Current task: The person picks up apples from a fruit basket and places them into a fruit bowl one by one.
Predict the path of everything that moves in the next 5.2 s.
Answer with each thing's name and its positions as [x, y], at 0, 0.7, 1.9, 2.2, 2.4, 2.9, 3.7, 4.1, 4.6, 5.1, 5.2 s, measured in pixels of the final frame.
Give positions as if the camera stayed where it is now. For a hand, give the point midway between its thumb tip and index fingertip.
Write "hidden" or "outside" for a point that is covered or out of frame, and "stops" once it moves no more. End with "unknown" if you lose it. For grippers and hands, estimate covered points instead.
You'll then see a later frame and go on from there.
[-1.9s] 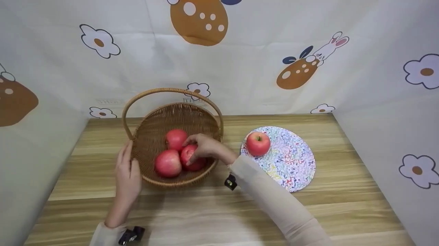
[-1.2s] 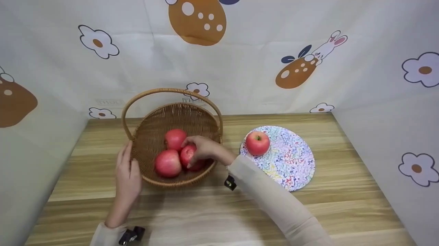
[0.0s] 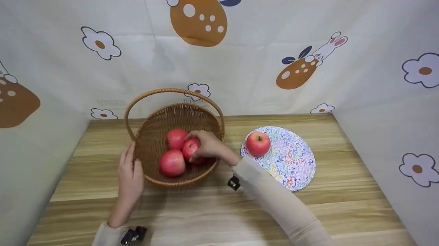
red apple: [193, 150] [193, 146] [191, 144] [191, 144] [191, 144] [191, 145] [195, 146] [198, 148] [200, 149] [205, 150] [206, 150]
right hand: [185, 152] [185, 149] [183, 147] [182, 147] [182, 146] [182, 146] [186, 148] [189, 148] [193, 149] [198, 150] [198, 150]

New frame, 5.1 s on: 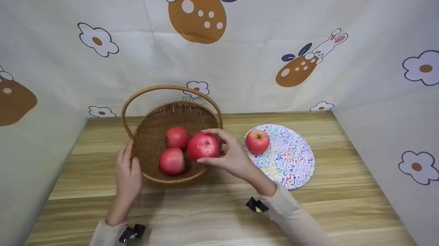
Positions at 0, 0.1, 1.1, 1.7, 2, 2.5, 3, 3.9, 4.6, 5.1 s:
red apple: [204, 148] [204, 148] [217, 149] [223, 151] [226, 152] [231, 153] [237, 154] [248, 156] [256, 156] [262, 157]
right hand: [197, 148] [197, 148] [211, 150] [217, 152] [220, 153] [226, 155] [234, 155] [243, 157] [251, 157] [258, 158]

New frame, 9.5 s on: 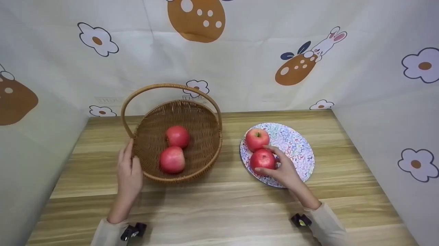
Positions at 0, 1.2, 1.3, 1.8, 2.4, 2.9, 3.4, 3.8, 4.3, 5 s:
right hand: [257, 160] [263, 156] [264, 156] [264, 155] [263, 156] [259, 159] [252, 160] [245, 160] [237, 157] [226, 154]

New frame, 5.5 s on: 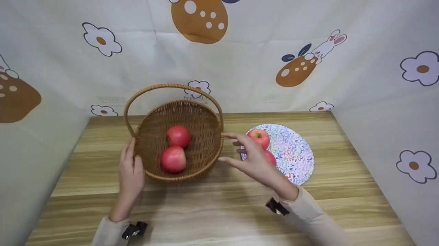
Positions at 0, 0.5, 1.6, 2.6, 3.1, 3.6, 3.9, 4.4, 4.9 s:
right hand: [218, 149] [210, 144] [197, 136] [189, 135] [188, 131] [182, 134] [179, 134] [175, 135] [172, 136]

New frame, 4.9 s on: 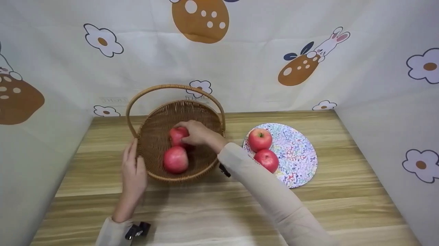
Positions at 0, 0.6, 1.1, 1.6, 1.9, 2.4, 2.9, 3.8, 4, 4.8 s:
red apple: [179, 136] [178, 136] [177, 137] [180, 135] [181, 134] [186, 136] [189, 135] [191, 131] stops
right hand: [174, 136] [169, 139] [168, 139] [172, 137] [176, 136] [180, 137] [184, 137] [186, 132] [186, 130] [187, 129]

